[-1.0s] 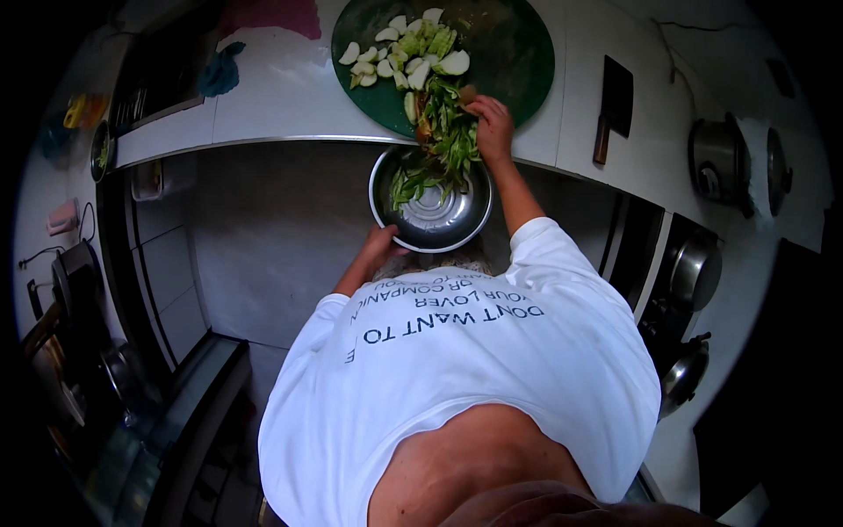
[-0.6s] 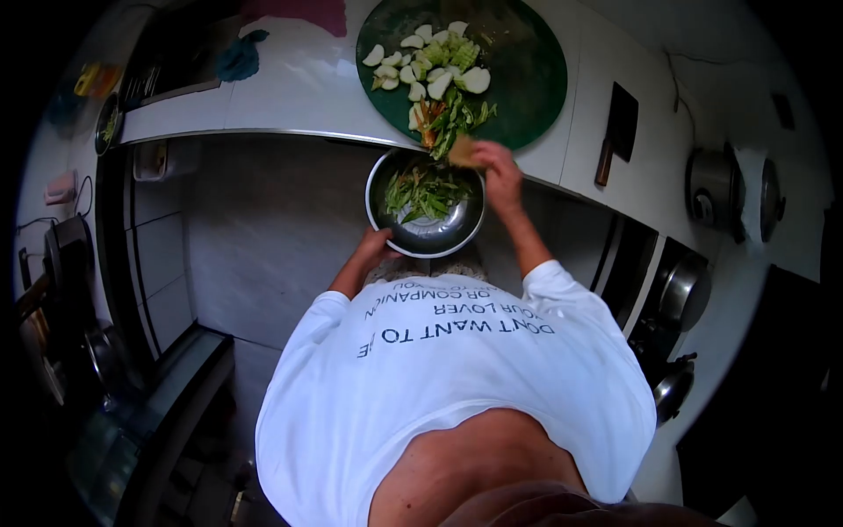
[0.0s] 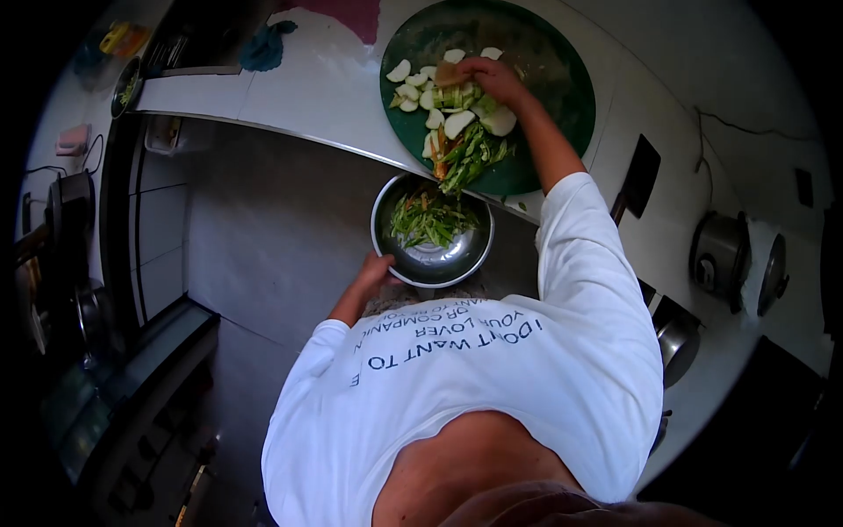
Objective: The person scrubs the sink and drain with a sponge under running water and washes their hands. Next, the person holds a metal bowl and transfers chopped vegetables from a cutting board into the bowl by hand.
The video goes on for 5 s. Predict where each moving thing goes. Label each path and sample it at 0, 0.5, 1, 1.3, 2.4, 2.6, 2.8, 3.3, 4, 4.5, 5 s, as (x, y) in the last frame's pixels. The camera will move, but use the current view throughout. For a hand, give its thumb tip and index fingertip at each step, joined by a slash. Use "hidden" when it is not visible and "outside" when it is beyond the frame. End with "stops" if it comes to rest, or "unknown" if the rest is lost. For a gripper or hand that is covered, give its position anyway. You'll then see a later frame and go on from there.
tan sponge: (449, 74) (401, 48) (391, 135) (397, 179) (466, 168) (447, 205) (441, 110) (386, 122) (492, 34) (471, 66) (432, 155)
chopped green and white vegetables: (452, 121) (438, 126) (447, 134) (446, 149) (440, 174) (429, 208) (426, 218) (419, 216) (430, 218) stops
right hand: (473, 76)/(458, 72) (427, 47)/(413, 40) (412, 127)/(400, 131) (410, 192)/(402, 190) (488, 182)/(478, 176) (475, 209)/(464, 206) (473, 120)/(459, 112) (414, 122)/(400, 123) (515, 50)/(505, 35) (490, 82)/(476, 69) (462, 167)/(446, 161)

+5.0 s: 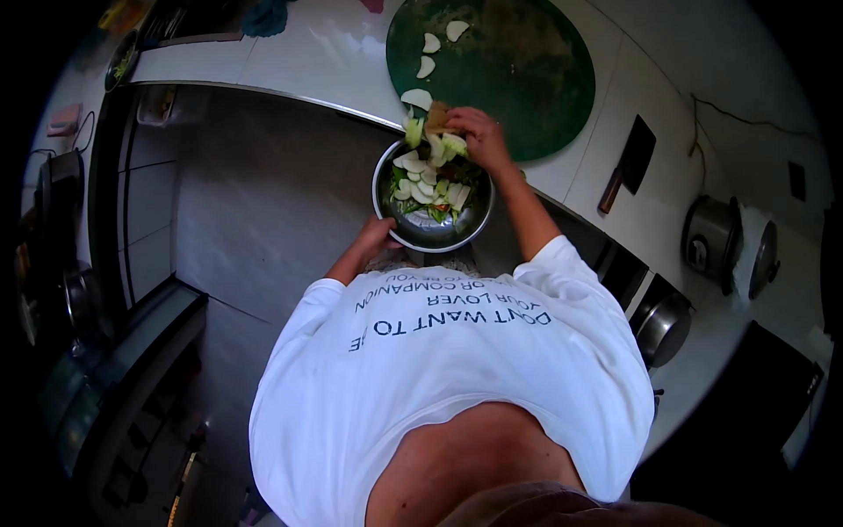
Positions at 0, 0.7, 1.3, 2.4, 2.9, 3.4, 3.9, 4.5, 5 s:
round metal bowl: (433, 194) (426, 192) (425, 192) (426, 193) (417, 198) (400, 200) (390, 199) (359, 209) (385, 218)
tan sponge: (439, 117) (437, 21) (402, 120) (524, 140) (524, 166) (508, 112) (462, 123) (522, 118) (533, 140)
chopped green and white vegetables: (429, 180) (422, 181) (422, 185) (428, 183) (417, 191) (399, 192) (390, 191) (358, 203) (384, 210)
round green cutting board: (490, 71) (490, 71) (490, 71) (490, 71) (490, 71) (490, 71) (515, 75) (544, 60) (541, 73)
left hand: (394, 224)/(400, 219) (390, 226)/(393, 222) (391, 225)/(393, 221) (389, 223)/(391, 218) (388, 230)/(390, 226) (381, 238)/(382, 232) (374, 243)/(377, 234) (347, 255)/(349, 249) (372, 263)/(370, 253)
right hand: (468, 130)/(453, 123) (459, 35)/(446, 24) (420, 130)/(415, 124) (537, 164)/(534, 147) (540, 182)/(537, 163) (527, 128)/(518, 119) (485, 120)/(469, 120) (541, 119)/(528, 115) (547, 147)/(546, 143)

